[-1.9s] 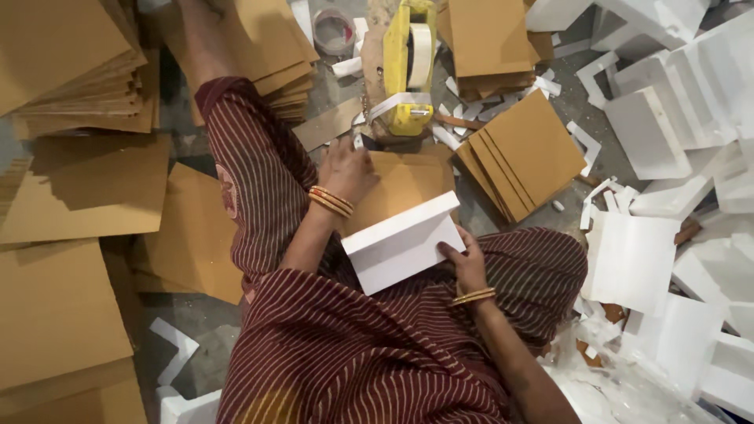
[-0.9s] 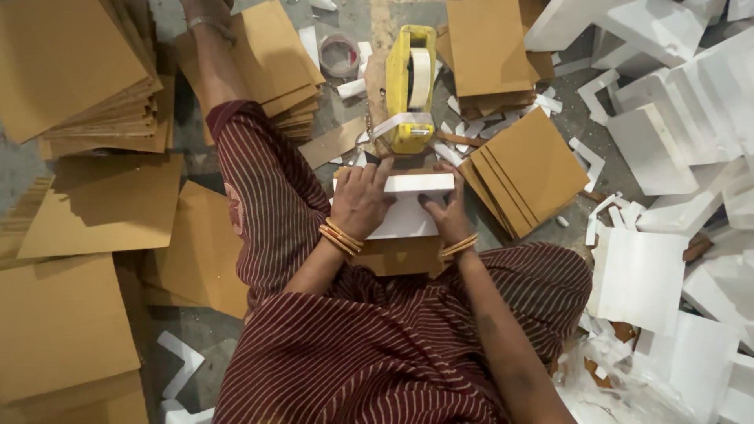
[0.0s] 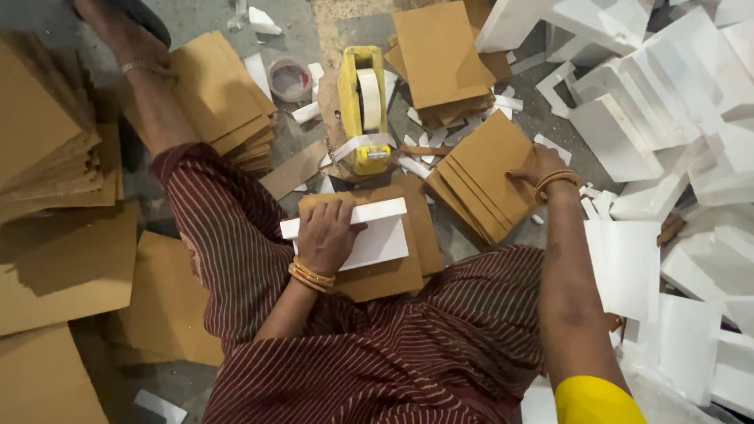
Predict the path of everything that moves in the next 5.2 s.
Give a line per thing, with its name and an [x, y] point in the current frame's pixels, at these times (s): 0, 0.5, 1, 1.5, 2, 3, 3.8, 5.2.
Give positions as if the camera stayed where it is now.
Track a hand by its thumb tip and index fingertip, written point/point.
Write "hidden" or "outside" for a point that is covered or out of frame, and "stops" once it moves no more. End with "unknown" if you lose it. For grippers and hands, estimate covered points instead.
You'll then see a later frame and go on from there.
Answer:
white L-shaped foam piece: [353, 232] [349, 228] [350, 207] [353, 201] [353, 204] [348, 198] [351, 191] [362, 199]
brown creased cardboard sheet: [497, 165] [491, 167] [343, 254] [342, 239] [353, 234] [355, 228] [359, 226] [362, 236]
left hand: [365, 227]/[351, 205] [359, 220]/[348, 191] [355, 206]/[347, 187] [365, 221]/[354, 185] [352, 209]/[360, 190] [348, 206]/[347, 190] [349, 201]/[346, 182] [352, 202]/[358, 190]
right hand: [507, 177]/[535, 148] [533, 168]/[537, 150] [387, 240]/[379, 230] [367, 225]/[364, 207] [392, 217]/[410, 162] [399, 140]/[394, 138] [395, 205]/[393, 201] [395, 168]/[400, 154]

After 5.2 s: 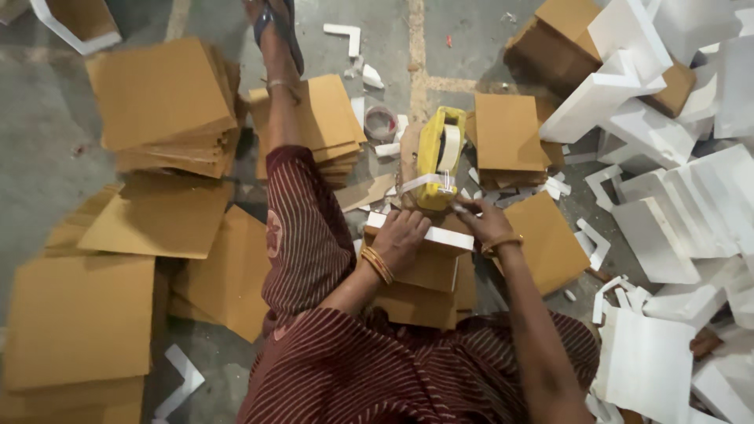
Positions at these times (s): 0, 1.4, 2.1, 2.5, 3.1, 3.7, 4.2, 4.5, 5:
white L-shaped foam piece: [424, 236] [466, 244] [464, 243] [458, 249] [457, 252] [449, 228] [406, 234] stops
brown creased cardboard sheet: [422, 265] [460, 272] [454, 271] [447, 273] [450, 281] [450, 259] [417, 257] stops
left hand: [415, 236]/[424, 226] [420, 243]/[430, 219] [414, 245]/[421, 225] [413, 244]/[420, 227] [416, 251]/[415, 231] [436, 249]/[418, 213] [419, 240]/[423, 214] [423, 241]/[424, 220] [429, 240]/[428, 219]
right hand: [454, 219]/[460, 209] [431, 256]/[428, 254] [446, 216]/[446, 214] [430, 224]/[430, 220] [457, 230]/[460, 220] [464, 272]/[473, 260] [461, 271]/[456, 267] [474, 207]/[474, 205] [445, 252]/[441, 250]

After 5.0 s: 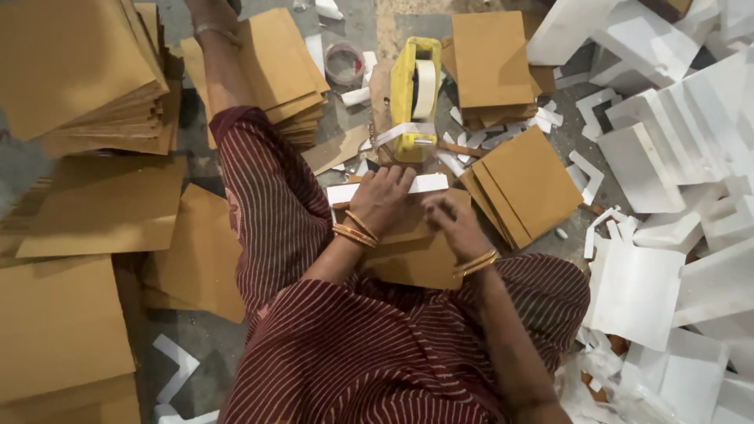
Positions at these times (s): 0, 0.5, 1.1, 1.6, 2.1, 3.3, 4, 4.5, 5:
white L-shaped foam piece: [391, 190] [391, 188] [391, 190] [399, 193] [433, 195] [457, 184] [457, 186] [454, 191] [453, 197]
brown creased cardboard sheet: [398, 219] [398, 218] [398, 220] [402, 225] [421, 227] [451, 218] [447, 219] [442, 221] [441, 227]
left hand: [411, 197]/[409, 173] [402, 193]/[409, 177] [405, 194]/[411, 181] [410, 196]/[415, 185] [380, 192]/[393, 178] [406, 194]/[405, 170] [413, 202]/[410, 176] [400, 205]/[403, 176] [402, 203]/[398, 182]
right hand: [431, 206]/[426, 204] [435, 206]/[441, 197] [425, 167]/[417, 163] [445, 181]/[438, 172] [465, 220]/[466, 192] [420, 212]/[417, 208] [434, 209]/[438, 207] [423, 171]/[421, 172] [434, 174]/[431, 162]

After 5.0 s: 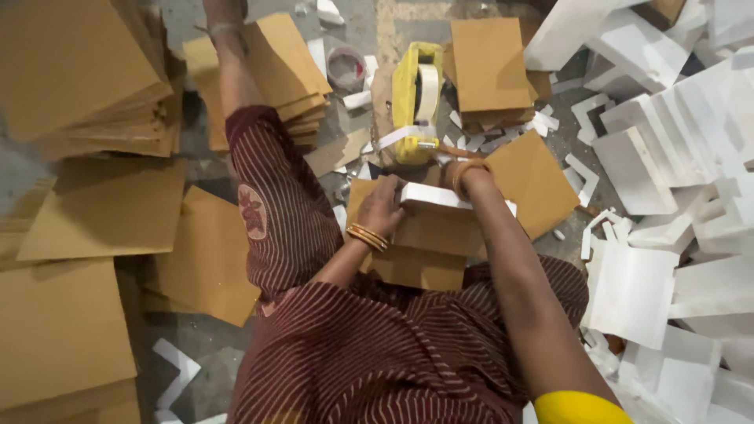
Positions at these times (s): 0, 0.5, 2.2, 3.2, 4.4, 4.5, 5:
white L-shaped foam piece: [627, 292] [627, 292] [627, 292] [483, 270] [410, 237] [408, 236] [402, 240]
left hand: [403, 206]/[400, 185] [406, 208]/[412, 171] [404, 221]/[400, 189] [400, 215]/[398, 189] [399, 231]/[402, 205] [398, 229]/[401, 202] [408, 233]/[407, 209]
right hand: [435, 178]/[431, 167] [444, 219]/[444, 190] [557, 255]/[574, 234] [539, 297]/[556, 267] [438, 231]/[459, 208] [433, 230]/[458, 200] [446, 232]/[457, 200]

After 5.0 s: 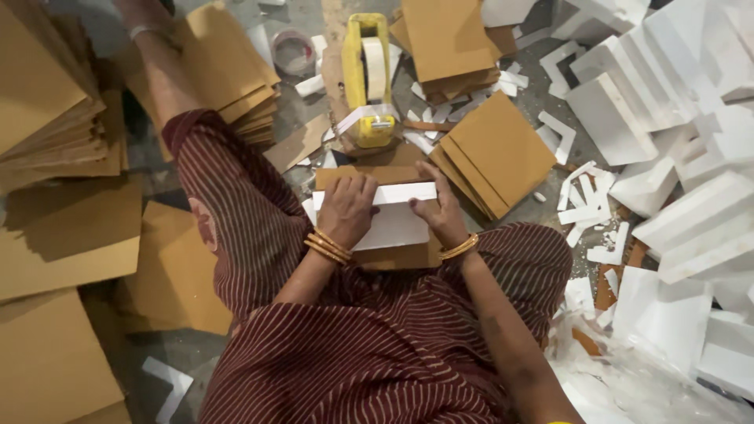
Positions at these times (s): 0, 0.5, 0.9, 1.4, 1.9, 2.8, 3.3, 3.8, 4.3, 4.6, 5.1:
white L-shaped foam piece: [377, 214] [381, 214] [380, 212] [379, 207] [374, 183] [378, 189] [379, 188] [375, 185] [351, 180] stops
brown creased cardboard sheet: [503, 148] [499, 144] [491, 150] [398, 249] [373, 211] [383, 221] [382, 218] [377, 216] [363, 209] stops
left hand: [376, 207]/[371, 183] [381, 210]/[372, 188] [380, 208]/[372, 182] [378, 201]/[374, 176] [379, 194]/[373, 166] [375, 203]/[363, 179] [303, 179]/[324, 178] [308, 173]/[320, 173] [377, 187]/[353, 165] [359, 183]/[355, 171] [358, 183]/[354, 170]
right hand: [414, 200]/[422, 165] [516, 152]/[542, 129] [515, 155]/[537, 135] [460, 248]/[443, 233] [391, 203]/[380, 180] [418, 202]/[417, 170] [402, 206]/[420, 166] [395, 197]/[418, 177] [379, 188]/[388, 171] [409, 174]/[398, 156] [390, 111]/[388, 116]

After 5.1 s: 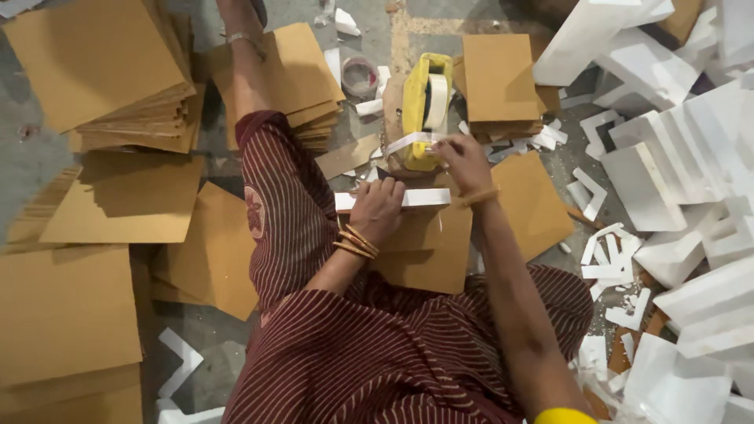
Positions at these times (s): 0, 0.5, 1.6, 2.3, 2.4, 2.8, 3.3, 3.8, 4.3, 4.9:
white L-shaped foam piece: [395, 199] [397, 201] [405, 203] [422, 206] [427, 205] [439, 201] [460, 198] stops
brown creased cardboard sheet: [401, 228] [402, 232] [404, 234] [417, 239] [423, 238] [435, 230] [450, 227] stops
left hand: [398, 204]/[398, 191] [403, 209]/[403, 194] [406, 209]/[413, 194] [390, 205]/[406, 192] [386, 204]/[401, 186] [392, 203]/[406, 183] [408, 199]/[418, 178] [416, 205]/[417, 182] [410, 209]/[412, 183] [406, 208]/[407, 184]
right hand: [440, 144]/[436, 149] [436, 223]/[434, 218] [435, 198]/[428, 194] [462, 228]/[455, 202] [472, 228]/[465, 202] [455, 140]/[453, 140] [424, 218]/[420, 213] [423, 223]/[423, 216] [429, 173]/[426, 176] [429, 183]/[436, 162]

